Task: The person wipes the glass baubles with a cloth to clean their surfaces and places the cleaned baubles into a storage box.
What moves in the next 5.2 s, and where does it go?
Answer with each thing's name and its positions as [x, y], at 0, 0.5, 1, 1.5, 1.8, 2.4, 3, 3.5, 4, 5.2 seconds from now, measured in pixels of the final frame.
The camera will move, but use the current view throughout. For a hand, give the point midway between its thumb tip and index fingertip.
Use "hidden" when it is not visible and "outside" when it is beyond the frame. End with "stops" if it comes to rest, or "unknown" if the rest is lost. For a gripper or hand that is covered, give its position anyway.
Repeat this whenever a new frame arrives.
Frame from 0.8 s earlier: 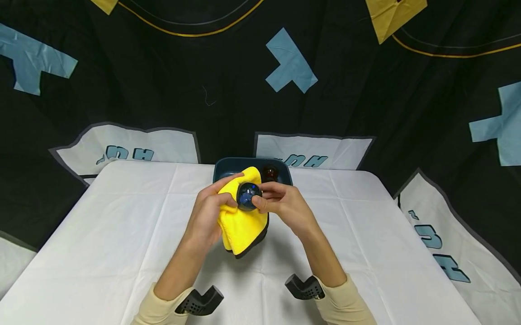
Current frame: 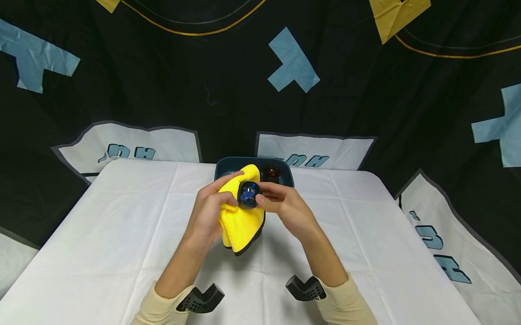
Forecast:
yellow cleaning cloth: [239, 215] [240, 214] [240, 214] [241, 215] [238, 212] [232, 202] [210, 196] [209, 197] [209, 198] [206, 200]
blue glass bauble: [249, 195] [251, 195] [249, 195] [251, 195] [250, 196] [256, 191] [273, 167] [264, 154] [259, 168] [257, 178]
left hand: [242, 187] [242, 187] [241, 186] [243, 188] [242, 186] [232, 179] [209, 172] [207, 172] [207, 174] [204, 176]
right hand: [255, 192] [255, 194] [255, 190] [255, 194] [253, 195] [260, 188] [274, 165] [265, 152] [259, 165] [256, 174]

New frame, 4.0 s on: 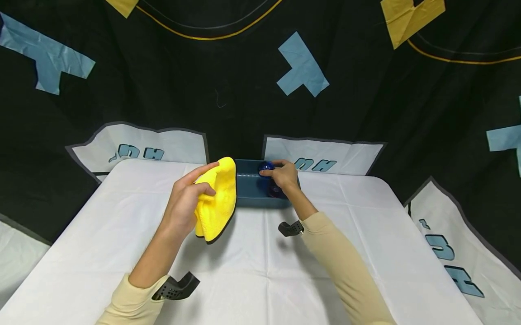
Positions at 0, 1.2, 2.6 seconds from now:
yellow cleaning cloth: [217, 200] [213, 202] [176, 184]
blue glass bauble: [266, 171] [263, 181] [265, 181]
left hand: [215, 176] [212, 178] [180, 163]
right hand: [266, 168] [263, 177] [277, 166]

